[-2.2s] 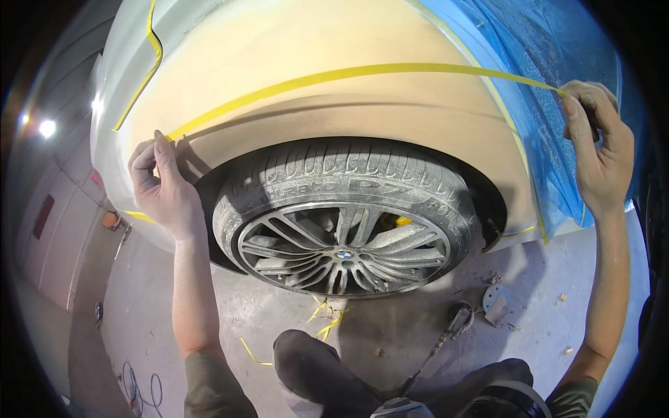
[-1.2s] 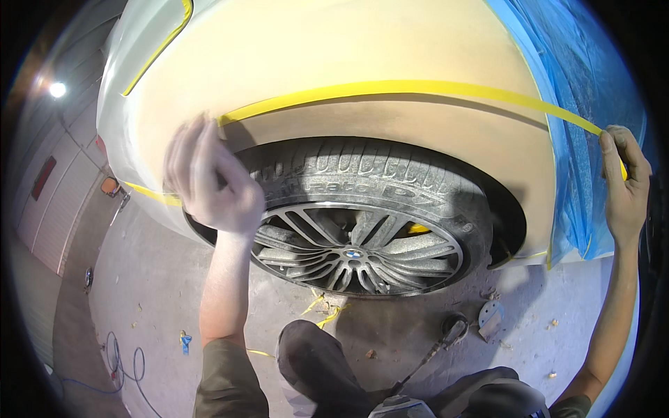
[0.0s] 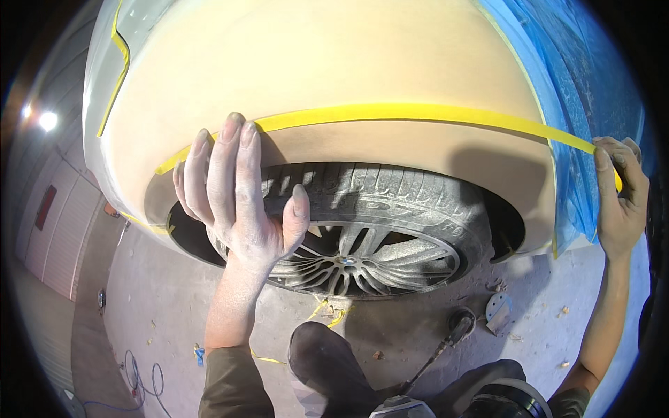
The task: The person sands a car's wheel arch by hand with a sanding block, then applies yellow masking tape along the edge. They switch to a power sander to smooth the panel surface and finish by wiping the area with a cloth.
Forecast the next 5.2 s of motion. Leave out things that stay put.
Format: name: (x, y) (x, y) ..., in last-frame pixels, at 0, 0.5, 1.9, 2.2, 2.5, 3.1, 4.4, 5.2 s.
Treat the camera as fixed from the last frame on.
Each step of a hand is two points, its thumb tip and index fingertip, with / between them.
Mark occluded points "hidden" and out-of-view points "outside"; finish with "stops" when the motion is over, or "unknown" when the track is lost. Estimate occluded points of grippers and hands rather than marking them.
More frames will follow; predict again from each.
roll of yellow masking tape: (618, 179) (614, 190) (617, 204) (614, 206) (610, 206) (606, 234) (595, 219) (585, 229)
left hand: (299, 184)/(249, 126) (333, 189)/(288, 120) (317, 197)/(266, 126) (327, 198)/(279, 125) (340, 196)/(293, 123) (362, 200)/(316, 117) (403, 199)/(368, 111) (424, 207)/(404, 115)
right hand: (601, 162)/(596, 151) (603, 179)/(599, 165) (604, 184)/(604, 178) (598, 183)/(599, 177) (595, 185)/(596, 181) (590, 236)/(596, 226) (583, 196)/(584, 192) (572, 205)/(574, 200)

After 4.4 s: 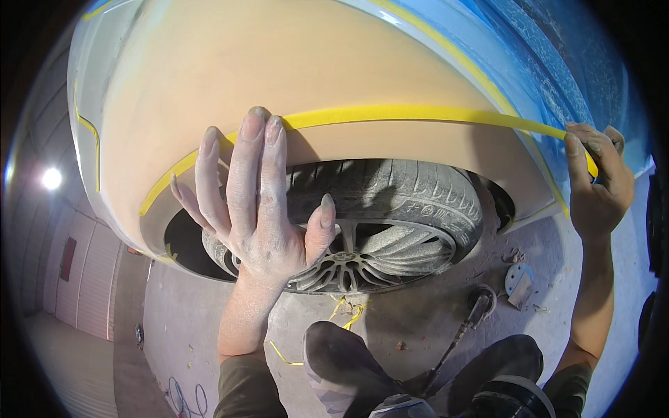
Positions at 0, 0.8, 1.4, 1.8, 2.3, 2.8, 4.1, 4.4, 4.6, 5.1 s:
roll of yellow masking tape: (591, 164) (581, 179) (578, 180) (576, 184) (572, 197) (562, 231) (571, 203) (567, 201) (566, 200) (577, 210)
left hand: (330, 194)/(269, 123) (354, 196)/(299, 114) (376, 192)/(332, 111) (399, 188)/(364, 113) (412, 190)/(384, 107) (387, 194)/(351, 118) (406, 211)/(386, 123) (411, 212)/(394, 123) (424, 214)/(417, 133) (394, 188)/(391, 118)
right hand: (570, 139)/(570, 134) (559, 153)/(560, 147) (559, 154)/(560, 152) (555, 161)/(557, 156) (555, 177)/(560, 166) (540, 247)/(549, 243) (557, 181)/(559, 178) (553, 181)/(555, 177) (552, 180)/(553, 175) (565, 186)/(567, 183)

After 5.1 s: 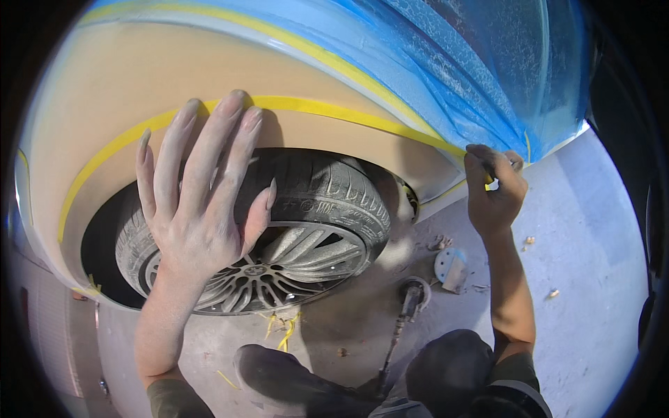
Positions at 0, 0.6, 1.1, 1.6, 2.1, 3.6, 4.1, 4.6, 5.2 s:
roll of yellow masking tape: (488, 177) (484, 170) (465, 224) (478, 202) (474, 179) (444, 244) (476, 213) (481, 203) (480, 189)
left hand: (256, 186)/(238, 117) (278, 172)/(270, 105) (278, 176)/(267, 106) (275, 178)/(249, 113) (278, 185)/(253, 112) (283, 176)/(268, 114) (274, 187)/(247, 118) (272, 194)/(245, 122) (279, 195)/(264, 122)
right hand: (469, 155)/(471, 151) (466, 152)/(466, 152) (439, 230)/(444, 229) (463, 190)/(467, 178) (455, 161)/(455, 158) (418, 258)/(423, 248) (458, 222)/(467, 211) (459, 196)/(466, 185) (467, 174)/(465, 168)

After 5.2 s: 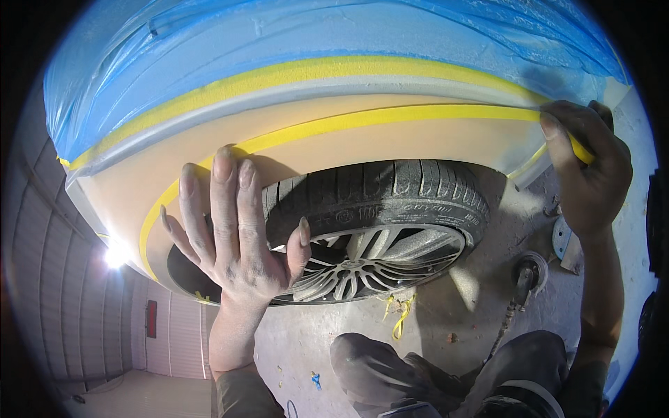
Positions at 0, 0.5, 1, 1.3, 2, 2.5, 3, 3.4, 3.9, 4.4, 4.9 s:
roll of yellow masking tape: (578, 144) (569, 146) (549, 233) (576, 171) (566, 146) (556, 145) (573, 151) (593, 164) (601, 147) (589, 147) (577, 142)
left hand: (298, 219)/(244, 159) (322, 213)/(275, 145) (337, 213)/(284, 143) (332, 214)/(282, 145) (337, 213)/(292, 141) (456, 225)/(472, 156) (460, 265)/(458, 243) (433, 222)/(406, 205) (245, 112)/(240, 136) (253, 122)/(232, 135) (271, 118)/(241, 123)
right hand: (555, 121)/(549, 113) (541, 124)/(538, 116) (516, 263)/(513, 263) (541, 194)/(535, 171) (548, 167)/(522, 136) (542, 161)/(508, 131) (565, 166)/(534, 130) (576, 151)/(574, 135) (582, 135)/(582, 131) (571, 134)/(572, 137) (554, 129)/(554, 130)

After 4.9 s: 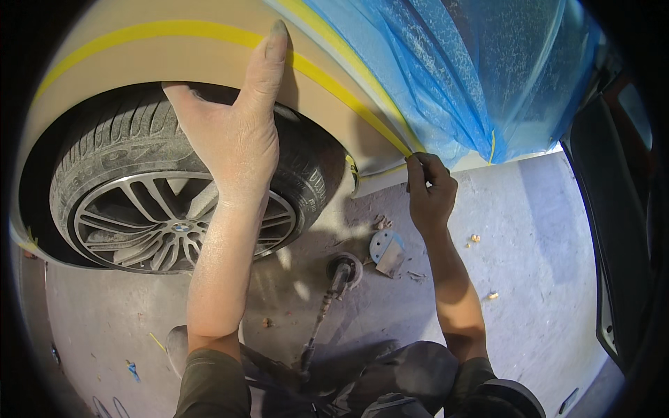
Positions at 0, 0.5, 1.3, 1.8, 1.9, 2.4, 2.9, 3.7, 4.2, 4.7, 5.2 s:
roll of yellow masking tape: (425, 176) (423, 175) (427, 184) (418, 179) (416, 179) (409, 179) (407, 180) (433, 191) (422, 197) (431, 208) (418, 191)
left hand: (272, 40)/(213, 26) (331, 61)/(232, 37) (235, 24)/(180, 14) (283, 47)/(231, 25) (288, 51)/(237, 27) (307, 69)/(249, 32) (320, 82)/(268, 41) (334, 97)/(288, 43) (324, 194)/(281, 141) (230, 144)/(282, 88) (235, 150)/(290, 91)
right hand: (410, 161)/(410, 162) (408, 160)/(407, 161) (413, 167)/(412, 170) (405, 162)/(403, 162) (401, 163)/(401, 163) (396, 165)/(394, 167) (393, 165)/(392, 165) (421, 171)/(423, 166) (414, 182)/(415, 179) (419, 190)/(423, 187) (410, 174)/(409, 172)

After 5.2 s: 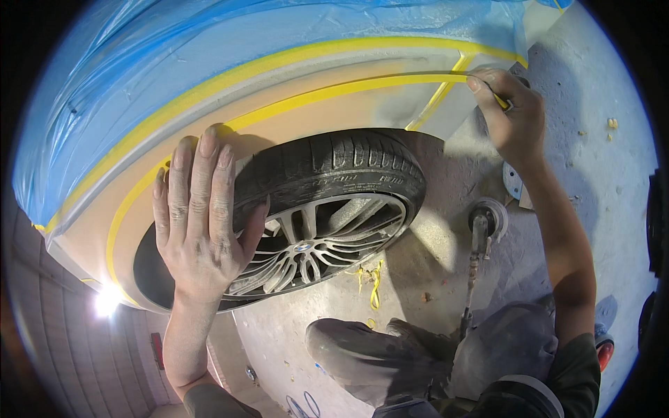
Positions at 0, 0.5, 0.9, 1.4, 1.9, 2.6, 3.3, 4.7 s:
roll of yellow masking tape: (500, 98) (491, 108) (484, 117) (491, 135) (487, 124) (470, 128) (473, 129) (465, 130)
left hand: (251, 200)/(223, 144) (263, 197)/(247, 135) (278, 195)/(265, 128) (279, 193)/(260, 130) (286, 190)/(274, 125) (325, 182)/(327, 113) (369, 181)/(386, 114) (391, 178)/(410, 112)
right hand: (473, 81)/(473, 79) (464, 94)/(464, 88) (460, 107)/(462, 101) (466, 120)/(466, 115) (459, 106)/(460, 100) (444, 113)/(446, 112) (447, 116)/(451, 116) (442, 118)/(443, 120)

